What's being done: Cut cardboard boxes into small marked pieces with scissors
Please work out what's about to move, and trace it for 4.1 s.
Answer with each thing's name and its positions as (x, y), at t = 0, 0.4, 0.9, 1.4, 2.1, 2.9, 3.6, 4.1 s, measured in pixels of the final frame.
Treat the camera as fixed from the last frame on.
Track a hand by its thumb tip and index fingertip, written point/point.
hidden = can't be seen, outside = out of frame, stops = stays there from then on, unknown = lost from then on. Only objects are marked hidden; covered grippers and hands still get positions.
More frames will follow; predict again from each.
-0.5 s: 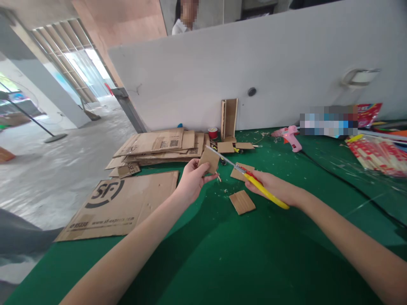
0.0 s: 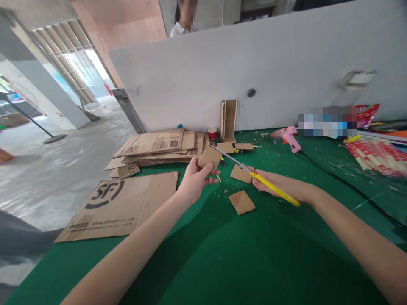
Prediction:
small cardboard square: (211, 158) (211, 160) (216, 165) (200, 156) (204, 157) (209, 161) stops
left hand: (215, 163)/(207, 162) (216, 163)/(210, 163) (222, 169)/(219, 168) (207, 157)/(202, 158) (212, 159)/(209, 159) (216, 164)/(213, 162) (216, 165)/(213, 163) (218, 167)/(216, 167)
right hand: (250, 183)/(241, 177) (253, 180)/(250, 179) (247, 184)/(244, 183) (246, 183)/(243, 184) (248, 184)/(242, 184) (249, 185)/(241, 178) (244, 186)/(256, 191) (244, 186)/(254, 190)

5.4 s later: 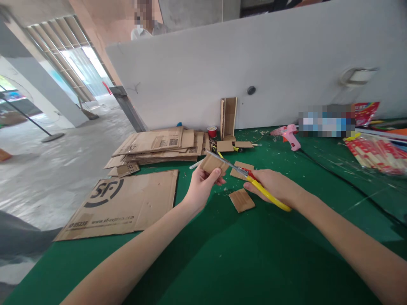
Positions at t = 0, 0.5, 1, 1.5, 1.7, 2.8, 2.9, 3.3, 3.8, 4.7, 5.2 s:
scissors with yellow and red handles: (247, 176) (245, 174) (252, 165) (259, 160) (253, 169) (255, 164) (255, 163) (253, 163) (259, 158) (264, 158) (260, 159)
small cardboard square: (214, 166) (217, 165) (213, 159) (215, 163) (212, 160) (241, 195) (244, 198) (243, 189) (234, 176) (237, 171) (235, 172)
small cardboard square: (242, 200) (242, 200) (242, 200) (242, 200) (242, 200) (251, 201) (255, 205) (245, 191) (235, 178) (236, 172) (234, 174)
left hand: (222, 169)/(219, 168) (224, 168)/(220, 168) (216, 165)/(212, 170) (218, 165)/(217, 167) (219, 164)/(215, 162) (248, 201)/(244, 191) (258, 208)/(245, 192) (244, 202)/(242, 183) (239, 188)/(231, 163) (234, 184)/(234, 161) (235, 184)/(230, 162)
right hand: (243, 185)/(253, 187) (243, 182)/(257, 188) (250, 165)/(258, 187) (257, 163)/(246, 180) (248, 182)/(255, 183) (249, 173)/(250, 175) (249, 171)/(250, 174) (245, 172)/(250, 173) (241, 172)/(245, 171) (242, 169)/(246, 167) (242, 173)/(246, 169)

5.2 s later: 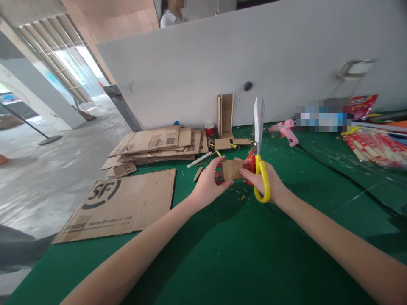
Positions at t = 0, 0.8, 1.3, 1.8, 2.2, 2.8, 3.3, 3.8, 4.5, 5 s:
scissors with yellow and red handles: (258, 155) (255, 159) (256, 158) (258, 155) (252, 161) (259, 153) (264, 155) (267, 156) (272, 154) (269, 154)
left hand: (232, 181)/(227, 159) (224, 166)/(216, 166) (227, 172)/(227, 157) (231, 183)/(230, 161) (231, 175)/(226, 164) (222, 174)/(230, 165) (225, 184)/(241, 184) (230, 167)/(230, 170) (228, 168)/(225, 152) (225, 166)/(227, 165)

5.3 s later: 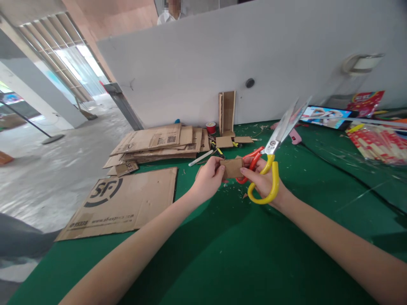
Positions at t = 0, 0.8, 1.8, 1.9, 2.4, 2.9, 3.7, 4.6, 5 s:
scissors with yellow and red handles: (270, 153) (269, 156) (254, 165) (252, 165) (252, 166) (252, 166) stops
small cardboard square: (232, 168) (232, 171) (210, 151) (210, 151) (213, 153) stops
small cardboard square: (232, 169) (232, 172) (211, 150) (211, 150) (214, 152) stops
left hand: (227, 168)/(226, 165) (232, 171)/(229, 168) (209, 151)/(203, 151) (209, 150)/(203, 151) (212, 152)/(206, 153) stops
right hand: (238, 168)/(242, 163) (238, 169)/(243, 165) (250, 178)/(260, 176) (248, 177)/(258, 176) (247, 177)/(256, 176) (248, 175)/(255, 176) (246, 175)/(253, 177) (247, 175)/(243, 172) (245, 177)/(249, 179)

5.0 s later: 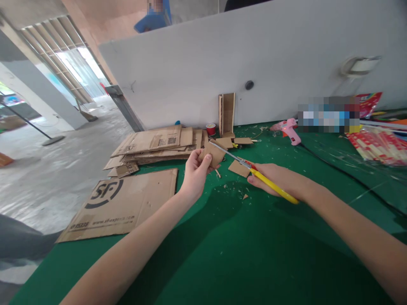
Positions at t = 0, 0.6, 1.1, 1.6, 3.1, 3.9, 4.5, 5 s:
scissors with yellow and red handles: (250, 169) (247, 169) (245, 169) (245, 169) (253, 158) (245, 157) (251, 157) (266, 162)
small cardboard square: (215, 154) (214, 153) (216, 154) (219, 157) (228, 184) (223, 185) (220, 196) (204, 168)
small cardboard square: (216, 154) (213, 153) (215, 155) (218, 158) hidden (225, 187) (226, 201) (202, 171)
left hand: (212, 154)/(208, 154) (211, 154)/(207, 154) (213, 155)/(209, 154) (217, 157)/(212, 157) (220, 182)/(228, 185) (225, 201)/(228, 179) (225, 212)/(221, 190) (211, 178)/(201, 165)
right hand: (245, 178)/(249, 180) (243, 177)/(247, 177) (241, 176)/(247, 180) (241, 176)/(247, 180) (250, 167)/(261, 167) (247, 166)/(252, 163) (254, 168)/(254, 163) (273, 169)/(274, 166)

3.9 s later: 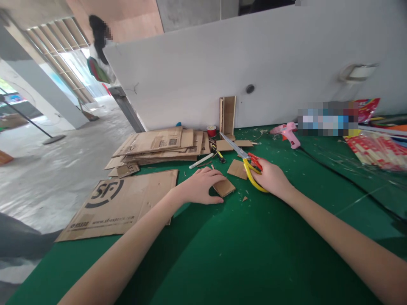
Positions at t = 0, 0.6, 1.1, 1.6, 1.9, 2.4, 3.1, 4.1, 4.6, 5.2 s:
scissors with yellow and red handles: (245, 159) (251, 160) (266, 165) (270, 163) (273, 162) stops
small cardboard square: (223, 186) (219, 198) (205, 170) (234, 193) (232, 185) (231, 196) (231, 193) (225, 192) (231, 195) (232, 196)
small cardboard square: (225, 189) (226, 203) (203, 173) stops
larger cardboard square: (238, 169) (238, 169) (238, 169) (235, 178) (238, 182) (239, 195) (238, 192) (237, 191) (237, 191) (241, 192)
white pen: (202, 160) (202, 160) (202, 160) (202, 160) (202, 160) (202, 160) (202, 160) (260, 143) (256, 153) (249, 188)
left hand: (225, 203)/(228, 180) (224, 214)/(221, 191) (211, 180)/(202, 167) (240, 209)/(234, 189) (237, 198)/(229, 181) (236, 212)/(234, 186) (232, 191)/(221, 178) (214, 177)/(210, 185) (234, 186)/(230, 177) (232, 206)/(230, 198)
right hand: (247, 168)/(251, 166) (254, 171)/(254, 165) (273, 172)/(274, 169) unknown

